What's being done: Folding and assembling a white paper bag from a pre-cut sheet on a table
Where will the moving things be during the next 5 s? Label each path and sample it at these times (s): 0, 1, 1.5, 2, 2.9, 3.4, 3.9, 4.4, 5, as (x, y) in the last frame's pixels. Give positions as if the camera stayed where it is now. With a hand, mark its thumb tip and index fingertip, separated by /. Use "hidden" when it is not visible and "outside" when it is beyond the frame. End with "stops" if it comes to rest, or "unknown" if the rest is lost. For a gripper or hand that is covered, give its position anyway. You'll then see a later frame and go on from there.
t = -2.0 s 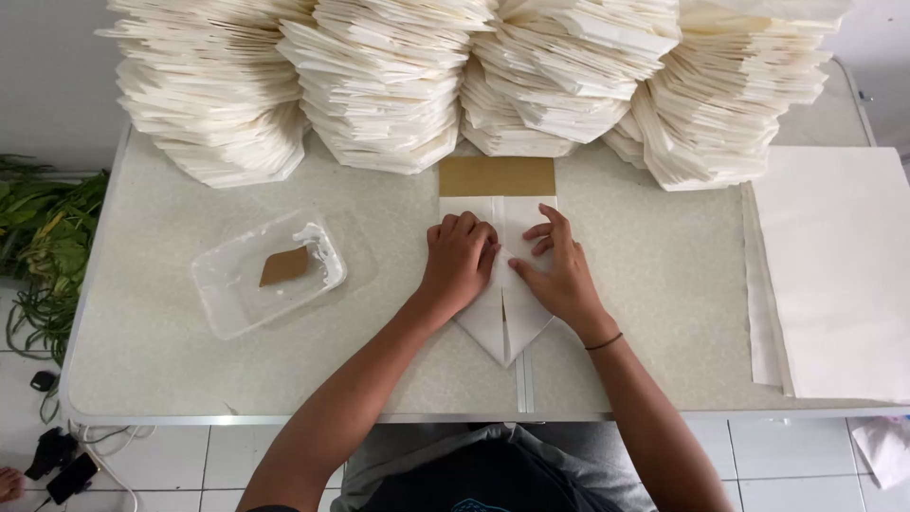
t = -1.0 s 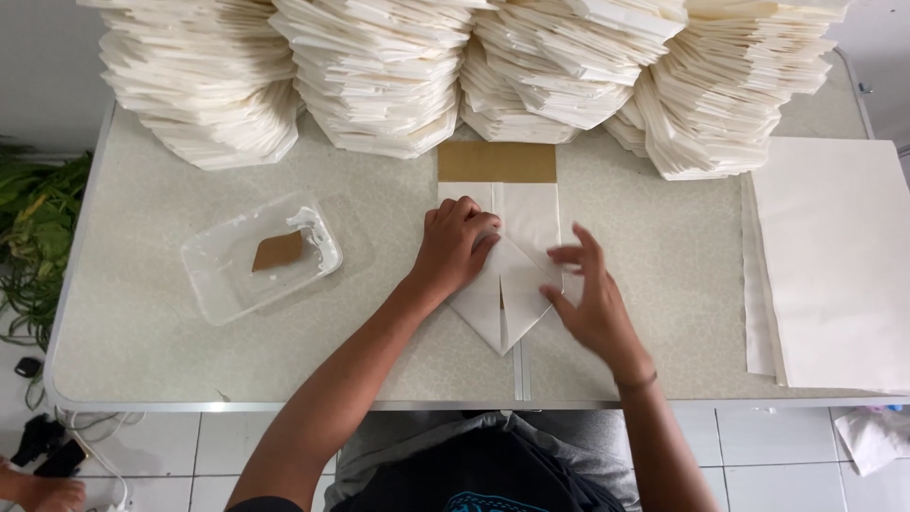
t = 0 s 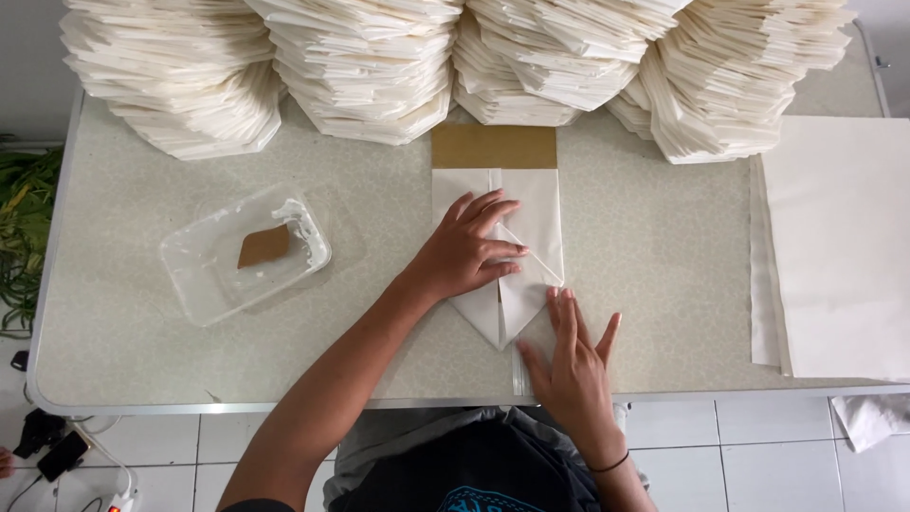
left hand: (519, 269)/(525, 252) (518, 265)/(525, 249) (515, 262)/(526, 249) (518, 264)/(524, 198) (518, 267)/(523, 198) (518, 268)/(522, 200) (518, 265)/(523, 201) (517, 265)/(521, 201) (514, 259)/(517, 193)
right hand: (519, 347)/(565, 293) (464, 412)/(512, 343) (485, 403)/(518, 357) (441, 395)/(450, 320) (471, 434)/(484, 349) (493, 420)/(509, 347) (482, 434)/(503, 356) (479, 424)/(497, 353) (500, 390)/(519, 333)

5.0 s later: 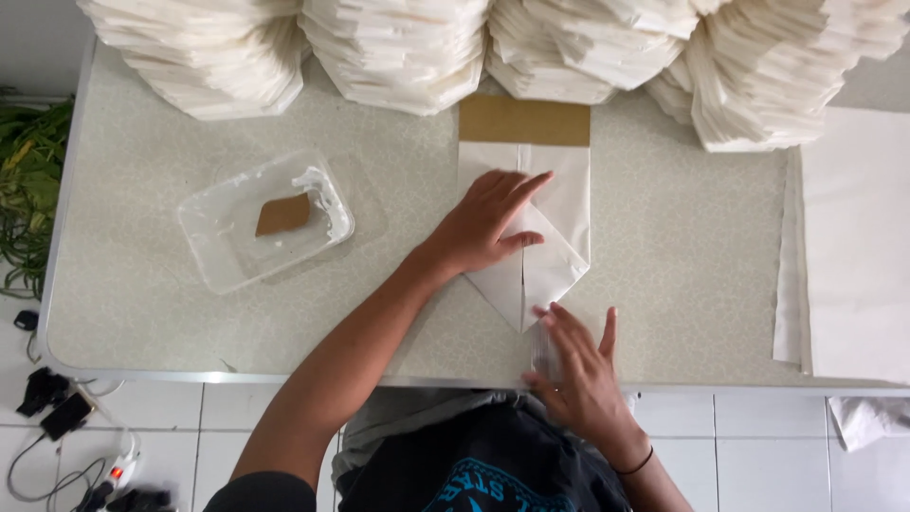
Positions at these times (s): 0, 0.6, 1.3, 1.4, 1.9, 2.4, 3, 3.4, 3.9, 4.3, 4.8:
left hand: (541, 242)/(550, 174) (510, 243)/(531, 177) (502, 238)/(515, 204) (492, 243)/(503, 215) (491, 230)/(500, 231) (494, 252)/(497, 245) (512, 255)/(498, 246) (507, 250)/(496, 246) stops
right hand: (521, 375)/(546, 318) (547, 241)/(551, 178) (551, 247)/(551, 195) (551, 247)/(552, 196) (549, 245)/(548, 201) (541, 248)/(536, 204) (531, 269)/(523, 224) (526, 293)/(513, 266) (517, 296)/(516, 267) (517, 299)/(519, 263) (533, 292)/(535, 257)

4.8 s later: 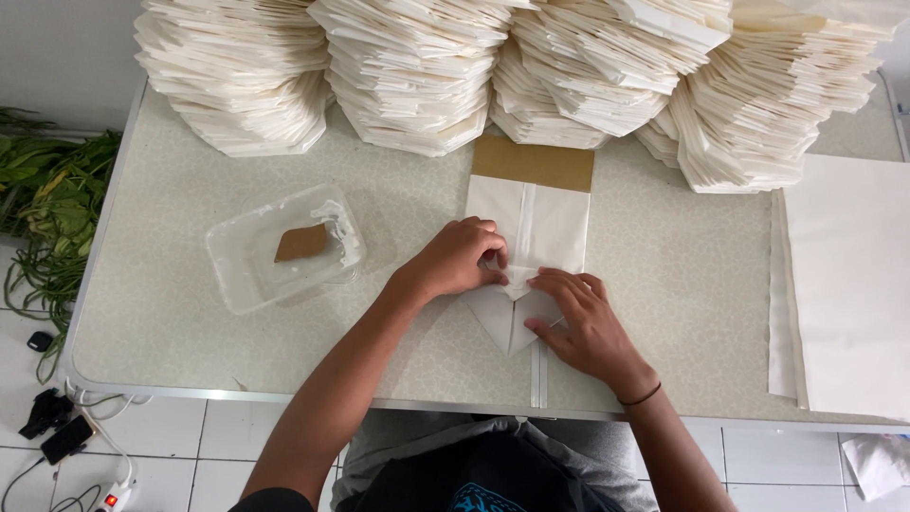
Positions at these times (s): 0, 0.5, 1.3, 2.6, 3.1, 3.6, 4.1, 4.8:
left hand: (503, 283)/(499, 272) (496, 285)/(492, 270) (480, 272)/(480, 260) (483, 288)/(495, 283) (481, 289)/(508, 288) (486, 284)/(500, 284) (480, 296)/(511, 292) (479, 318)/(511, 299)
right hand: (529, 320)/(531, 287) (531, 310)/(531, 266) (555, 281)/(563, 235) (546, 300)/(520, 281) (545, 303)/(525, 288) (536, 304)/(527, 271) (540, 346)/(545, 282) (528, 363)/(516, 338)

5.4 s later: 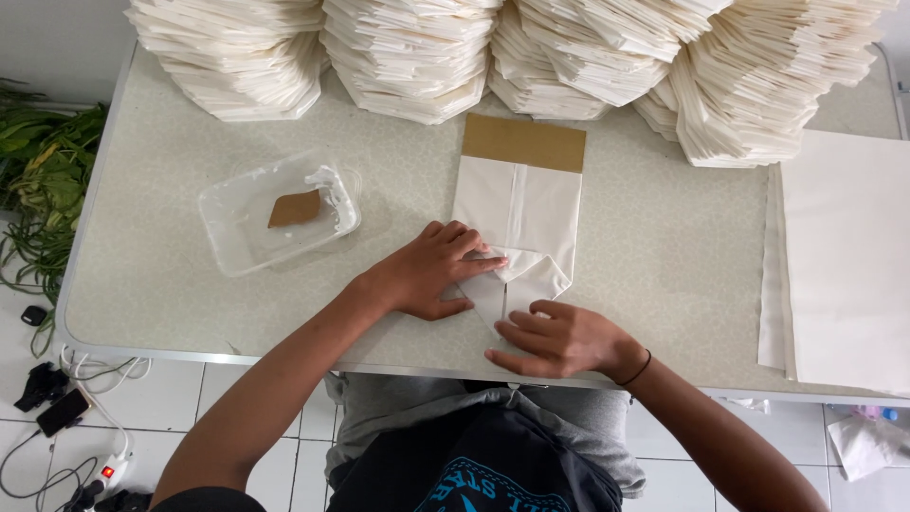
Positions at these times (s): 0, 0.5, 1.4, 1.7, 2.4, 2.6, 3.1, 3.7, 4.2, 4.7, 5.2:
left hand: (468, 303)/(499, 265) (468, 304)/(501, 263) (483, 311)/(492, 296) (483, 317)/(496, 306) (489, 305)/(492, 300) (490, 300)/(491, 299) (493, 300)/(496, 298) (494, 288)/(492, 292) (498, 280)/(493, 260) (500, 270)/(493, 240) (496, 281)/(491, 273)
right hand: (506, 349)/(489, 358) (505, 360)/(487, 364) (517, 315)/(526, 292) (526, 325)/(524, 294) (529, 301)/(526, 284) (525, 308)/(525, 278) (526, 301)/(529, 260) (514, 277)/(536, 224) (509, 267)/(532, 220) (509, 263)/(515, 195) (509, 276)/(505, 240)

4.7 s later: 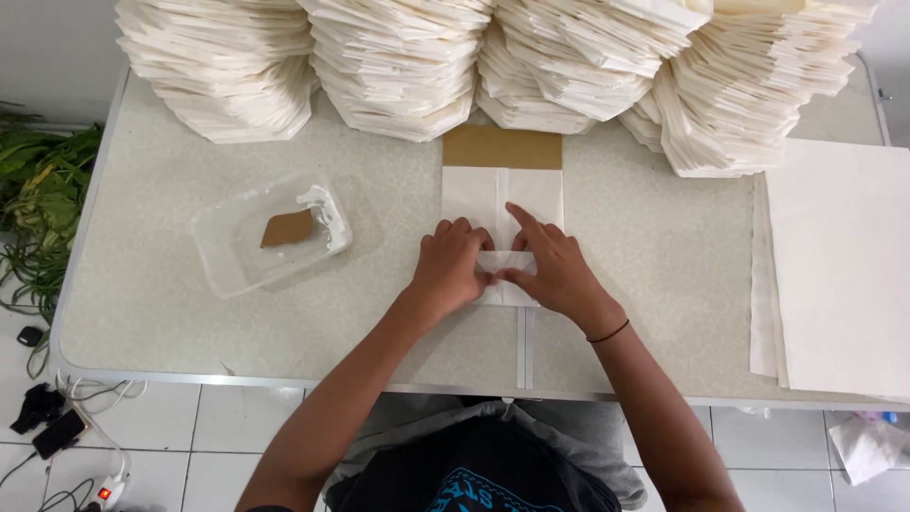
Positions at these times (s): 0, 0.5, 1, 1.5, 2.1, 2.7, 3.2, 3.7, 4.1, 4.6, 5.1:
white paper bag: (502, 236) (502, 234) (503, 236) (511, 258) (535, 83) (520, 101) (522, 101) (527, 96) (524, 95) (529, 95) (515, 106)
brown cardboard template: (502, 148) (502, 148) (502, 148) (522, 148) outside outside outside outside outside outside outside
left hand: (495, 282)/(487, 252) (491, 294)/(486, 285) (495, 336)/(486, 281) (488, 364)/(492, 306) (507, 170)/(446, 104) (506, 174)/(458, 121) (514, 175)/(460, 117) (515, 177)/(463, 113) (511, 173)/(462, 112) (500, 173)/(463, 121) (487, 155)/(471, 133)
right hand: (503, 275)/(508, 208) (503, 289)/(498, 254) (485, 343)/(509, 278) (555, 308)/(602, 270) (577, 156)/(635, 118) (527, 165)/(571, 128) (521, 176)/(572, 123) (521, 176)/(577, 116) (521, 172)/(581, 115) (524, 168)/(583, 116) (525, 176)/(602, 112)

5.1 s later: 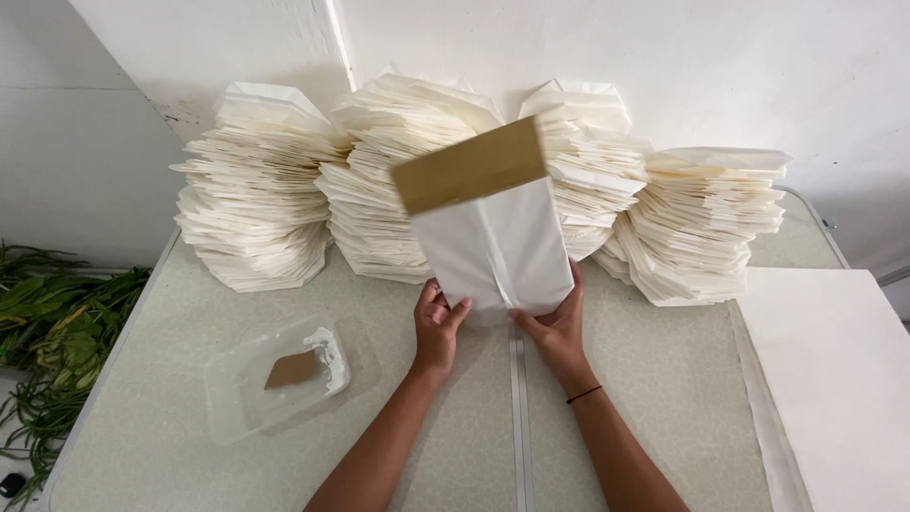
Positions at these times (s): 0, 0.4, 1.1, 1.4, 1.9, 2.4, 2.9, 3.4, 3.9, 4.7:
white paper bag: (493, 253) (519, 260) (526, 279) (533, 283) (542, 285) (531, 290) (582, 292) (822, 264) (517, 246) (506, 244)
brown cardboard template: (469, 166) (427, 245) (434, 287) (438, 288) (446, 289) (436, 289) (464, 292) (504, 324) (505, 421) (505, 425)
left hand: (473, 294)/(458, 276) (428, 279)/(421, 274) (433, 286)/(429, 282) (436, 285)/(432, 281) (445, 286)/(440, 279) (438, 284)/(431, 273) (430, 285)/(424, 276) (433, 289)/(432, 296) (468, 328)/(471, 320) (486, 316)/(477, 322)
right hand: (507, 312)/(568, 255) (576, 287)/(617, 260) (596, 287)/(623, 258) (599, 288)/(632, 257) (608, 289)/(644, 257) (596, 295)/(629, 256) (648, 298)/(682, 266) (801, 315)/(817, 310) (534, 318)/(554, 287) (503, 319)/(527, 303)

